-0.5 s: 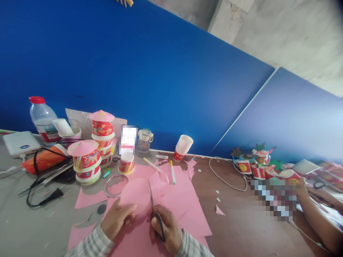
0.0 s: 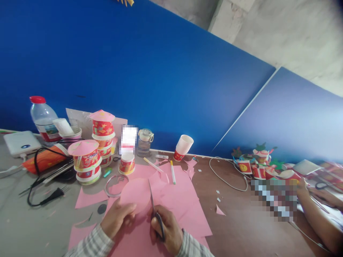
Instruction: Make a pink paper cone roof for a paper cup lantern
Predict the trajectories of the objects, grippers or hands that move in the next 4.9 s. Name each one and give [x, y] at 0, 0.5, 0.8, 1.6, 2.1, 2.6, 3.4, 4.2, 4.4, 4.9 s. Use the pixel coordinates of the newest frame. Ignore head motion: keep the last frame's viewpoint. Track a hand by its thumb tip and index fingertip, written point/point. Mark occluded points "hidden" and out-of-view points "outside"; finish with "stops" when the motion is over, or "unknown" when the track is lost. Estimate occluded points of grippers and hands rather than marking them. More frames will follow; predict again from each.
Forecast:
pink paper circle: [136, 196] [135, 195] [134, 196] [132, 194] [134, 200] [136, 204] [134, 203] [133, 201] stops
left hand: [136, 205]/[131, 215] [136, 204]/[130, 212] [135, 204]/[130, 210] [132, 201]/[126, 209] [133, 209]/[127, 214] [133, 213]/[132, 212] [131, 213]/[131, 209] [129, 207]/[127, 208] [129, 206]/[125, 208] [129, 203]/[125, 207]
right hand: [152, 218]/[149, 219] [152, 219]/[147, 218] [151, 220]/[148, 218] [159, 222]/[150, 218] [159, 221]/[150, 217] [159, 220]/[151, 218] [156, 220]/[149, 219] stops

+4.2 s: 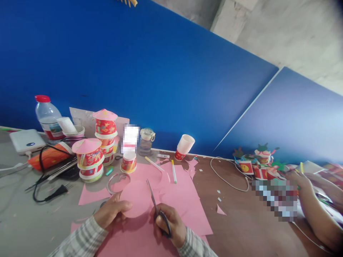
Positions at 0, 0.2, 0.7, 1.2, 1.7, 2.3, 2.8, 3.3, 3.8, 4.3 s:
right hand: [157, 218]/[150, 217] [157, 218]/[150, 216] [156, 219]/[149, 217] [155, 220]/[148, 217] [155, 219]/[150, 216] [155, 220]/[150, 216] [154, 220]/[150, 216] [156, 215]/[152, 212] [159, 213]/[154, 210] [159, 213]/[153, 210]

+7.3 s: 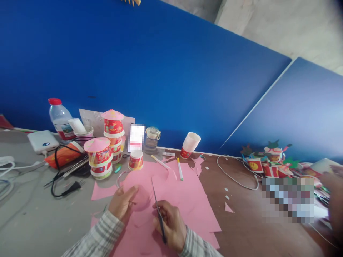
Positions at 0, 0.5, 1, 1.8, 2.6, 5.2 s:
black-handled scissors: [158, 211] [153, 216] stops
right hand: [154, 221]/[152, 210] [150, 227]/[148, 221] stops

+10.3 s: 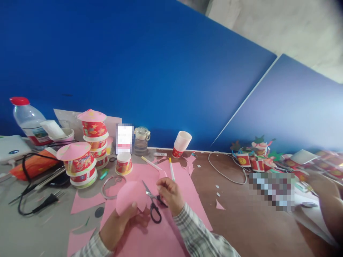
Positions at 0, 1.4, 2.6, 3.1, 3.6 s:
pink paper circle: [131, 198] [133, 207] [146, 243] stops
white glue stick: [160, 154] [160, 148] [174, 197] [177, 208] [165, 225]
left hand: [137, 205]/[143, 208] [135, 212]/[123, 213] [133, 209]/[136, 196] [147, 250]/[149, 228] [147, 250]/[145, 231]

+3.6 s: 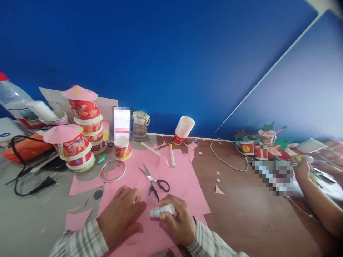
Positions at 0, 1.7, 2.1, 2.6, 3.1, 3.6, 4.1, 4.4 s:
white glue stick: [162, 211] [152, 227] [151, 217] [153, 221] [146, 228] [158, 204] [147, 223] [152, 220]
left hand: [144, 230]/[142, 213] [144, 216]/[147, 210] stops
right hand: [160, 212]/[157, 209] [147, 233]/[148, 229] [151, 219]/[151, 218] [153, 216]/[153, 223] [148, 222]/[149, 227] [166, 188]/[162, 200] [144, 227]/[144, 223] [153, 215]/[152, 222]

